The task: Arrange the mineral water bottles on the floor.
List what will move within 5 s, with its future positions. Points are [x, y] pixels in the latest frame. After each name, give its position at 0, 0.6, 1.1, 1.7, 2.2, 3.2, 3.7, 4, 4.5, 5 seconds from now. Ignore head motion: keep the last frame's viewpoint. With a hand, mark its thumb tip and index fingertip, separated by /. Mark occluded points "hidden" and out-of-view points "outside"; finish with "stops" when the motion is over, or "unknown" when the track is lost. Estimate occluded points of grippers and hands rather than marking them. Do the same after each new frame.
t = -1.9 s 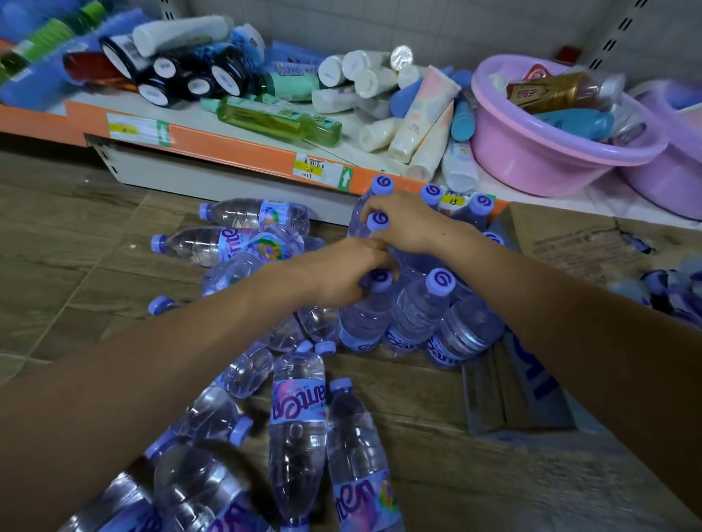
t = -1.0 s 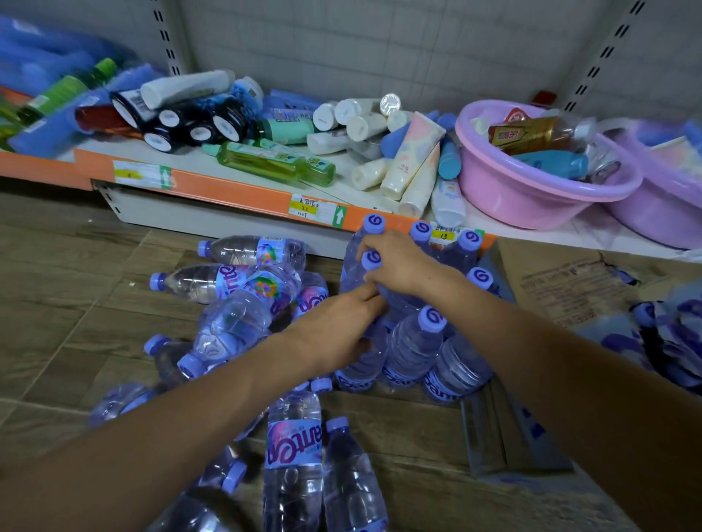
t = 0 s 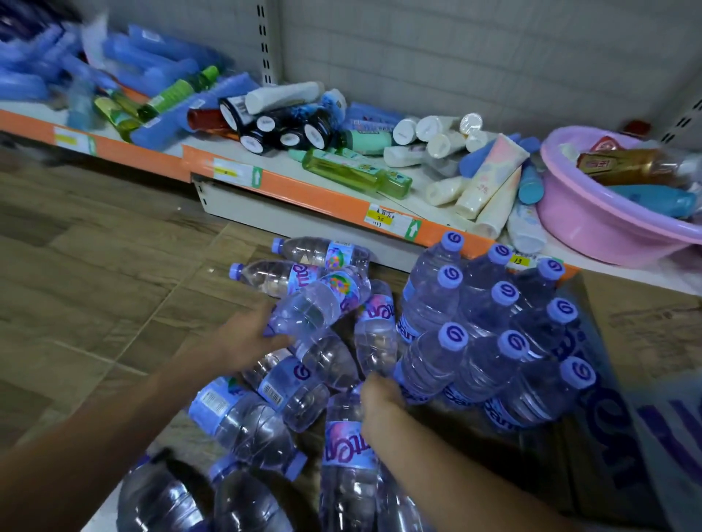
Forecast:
clear water bottle with blue cap: [315, 306] [308, 294] [326, 297] [334, 303] [364, 305] [386, 292] stops
clear water bottle with blue cap: [376, 329] [372, 314] [376, 242] [381, 266] [395, 254] [397, 236] stops
clear water bottle with blue cap: [349, 466] [349, 466] [349, 466] [349, 466] [349, 466] [349, 466] [381, 469] [404, 471] [446, 474] [458, 459]
clear water bottle with blue cap: [397, 507] [397, 507] [397, 507] [397, 507] [397, 507] [397, 507] [409, 531] outside outside [542, 483]
left hand: [294, 338]/[282, 311] [324, 260]/[303, 260] [337, 275]/[329, 265] [347, 273]/[341, 257] [381, 276]/[378, 252] [352, 514]/[318, 490] unknown
right hand: [374, 380]/[382, 394] [384, 316]/[377, 319] [393, 207]/[409, 209] [390, 231]/[393, 225] [395, 233]/[388, 216] [384, 442]/[385, 440] [379, 443]/[383, 429] [414, 442]/[424, 441] [540, 511]/[550, 498] [559, 466]/[559, 443]

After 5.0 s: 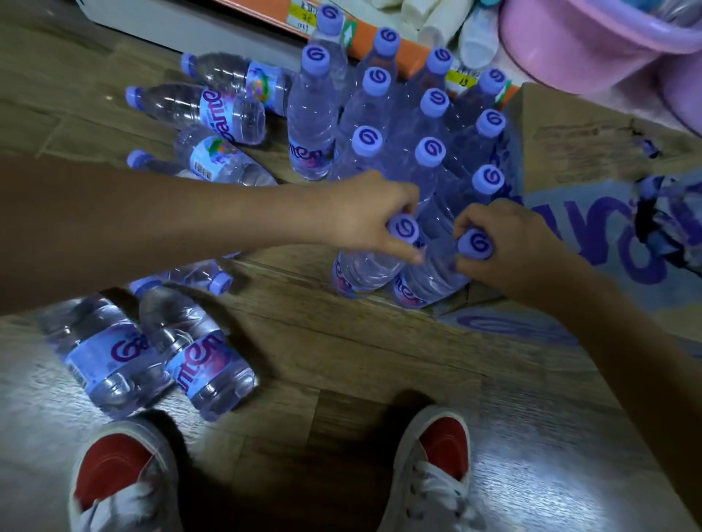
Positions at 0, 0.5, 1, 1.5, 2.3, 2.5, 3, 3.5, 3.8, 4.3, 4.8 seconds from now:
clear water bottle with blue cap: [370, 263] [386, 267] [385, 257] [391, 250] [387, 234] stops
clear water bottle with blue cap: [437, 272] [456, 261] [440, 263] [449, 268] [420, 256] stops
clear water bottle with blue cap: [223, 160] [223, 160] [223, 160] [223, 160] [223, 160] [223, 160] [227, 169] [259, 141] [287, 150] [294, 153] [296, 157]
clear water bottle with blue cap: [159, 167] [159, 167] [159, 167] [159, 167] [159, 167] [159, 167] [184, 198] [190, 191] [188, 201] [231, 208] [245, 224]
left hand: [425, 256]/[408, 220] [439, 243]/[428, 203] [426, 243]/[424, 193] [419, 233]/[419, 193] [282, 258]/[292, 226] [216, 190]/[196, 174] [154, 155]/[148, 168] [192, 132]/[179, 125] [225, 185]/[222, 145] [229, 204]/[246, 167] [262, 224]/[249, 185]
right hand: [453, 256]/[457, 238] [481, 258]/[475, 234] [472, 250]/[455, 227] [479, 251]/[468, 233] [348, 137]/[341, 129] [249, 176]/[242, 169] [257, 214]/[279, 215] [256, 94]/[264, 74] [325, 128]/[298, 114] [310, 110]/[291, 107] [285, 121]/[311, 100]

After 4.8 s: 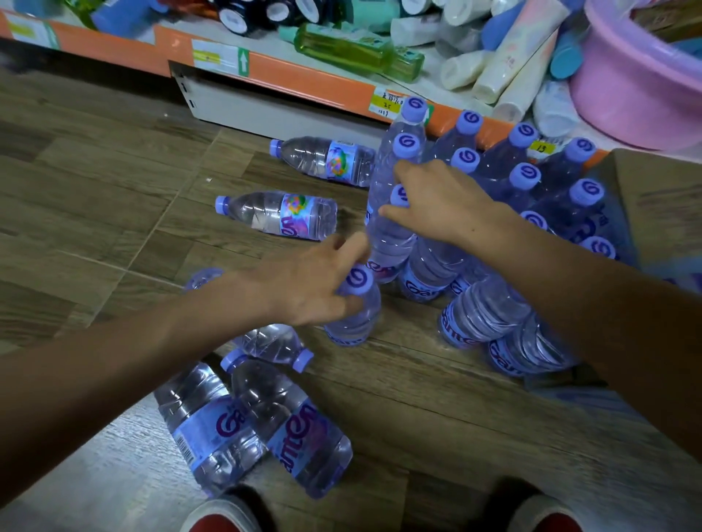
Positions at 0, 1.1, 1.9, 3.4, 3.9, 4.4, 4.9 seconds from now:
clear water bottle with blue cap: [280, 214] [280, 214] [280, 214] hidden [329, 158] [342, 178] [347, 192]
clear water bottle with blue cap: [391, 236] [401, 207] [389, 211] [389, 217] stops
clear water bottle with blue cap: [353, 307] [430, 305] stops
clear water bottle with blue cap: [263, 340] [263, 340] [263, 340] hidden [259, 185] [306, 221] [364, 262]
left hand: [367, 306]/[355, 269] [448, 288]/[461, 254] [427, 296]/[424, 254] unknown
right hand: [380, 203]/[401, 181] [397, 206]/[390, 186] [371, 200]/[366, 172] unknown

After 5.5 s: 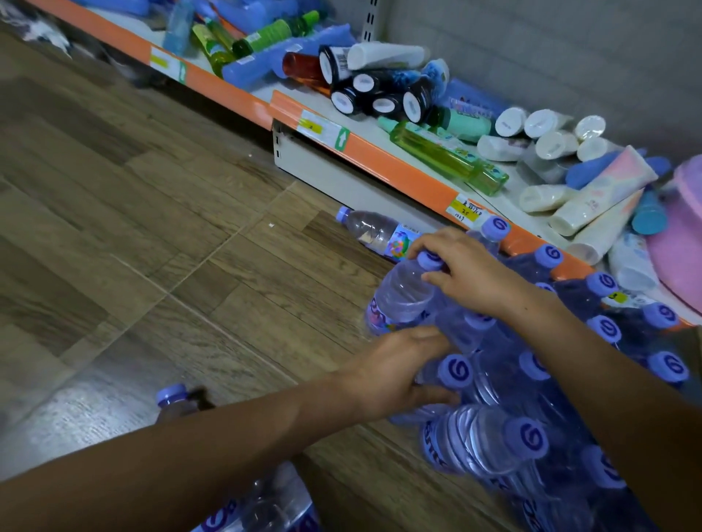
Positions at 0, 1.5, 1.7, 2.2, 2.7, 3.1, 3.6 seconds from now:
clear water bottle with blue cap: [401, 294] [407, 300] [408, 300] [410, 305] [410, 316] [409, 302] [405, 269]
clear water bottle with blue cap: [480, 441] [480, 441] [480, 441] [480, 441] [472, 459] [481, 446] [481, 446]
clear water bottle with blue cap: [428, 395] [419, 406] [418, 406] [416, 415] [422, 393] stops
left hand: [457, 392]/[452, 356] [473, 399]/[452, 351] [452, 405]/[458, 370] [461, 412]/[465, 370] [536, 455]/[528, 417] [493, 403]/[486, 407] [345, 220]/[344, 225]
right hand: [422, 276]/[404, 260] [418, 281]/[398, 266] [419, 281]/[398, 265] [419, 280]/[397, 265] [418, 283]/[397, 268] [405, 281]/[397, 268] [397, 273]/[395, 258]

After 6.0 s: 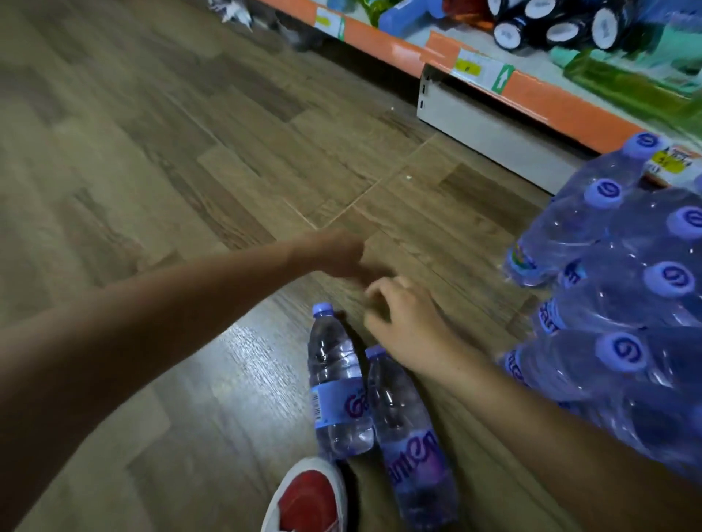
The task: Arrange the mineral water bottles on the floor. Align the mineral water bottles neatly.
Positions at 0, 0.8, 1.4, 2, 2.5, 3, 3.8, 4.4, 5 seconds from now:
clear water bottle with blue cap: [338, 384] [374, 367] [465, 292] [505, 325] [486, 296] stops
clear water bottle with blue cap: [410, 441] [422, 419] [533, 271] [558, 259] stops
left hand: [371, 271]/[346, 261] [415, 304]/[392, 294] [491, 273]/[489, 243] [553, 321]/[550, 285] outside outside outside outside outside
right hand: [363, 310]/[365, 290] [411, 371]/[434, 372] [542, 232]/[553, 213] [567, 260]/[571, 207] unknown

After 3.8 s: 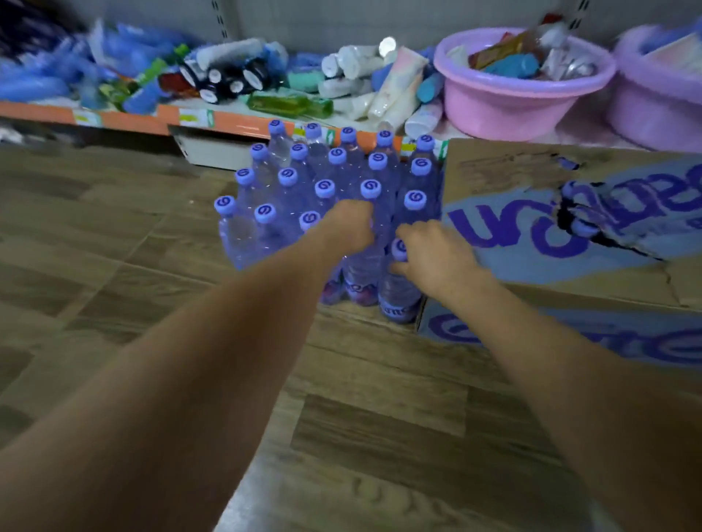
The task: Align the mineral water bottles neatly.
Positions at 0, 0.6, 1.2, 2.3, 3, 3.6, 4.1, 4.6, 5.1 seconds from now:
clear water bottle with blue cap: [362, 269] [397, 342] [456, 346] [462, 341] [460, 335] stops
clear water bottle with blue cap: [400, 283] [483, 383] [511, 359] [519, 354] [527, 345] stops
clear water bottle with blue cap: [331, 283] [331, 283] [331, 283] [331, 283] [322, 255] [385, 394] outside [651, 374] [658, 377]
clear water bottle with blue cap: [270, 230] [270, 230] [270, 230] [270, 230] [281, 247] [306, 336] [609, 444] [610, 367] [602, 376]
left hand: [370, 228]/[365, 219] [416, 306]/[421, 291] [480, 322]/[481, 297] [480, 356]/[453, 302] [292, 248]/[267, 220] [318, 351]/[305, 298] [654, 478]/[615, 396] [646, 383]/[599, 324] [641, 382]/[602, 334]
right hand: [391, 262]/[405, 241] [482, 342]/[489, 312] [538, 340]/[529, 302] [511, 356]/[554, 304] [299, 270]/[326, 226] [365, 431]/[396, 356] outside [659, 411]/[678, 347] [660, 391]/[689, 346]

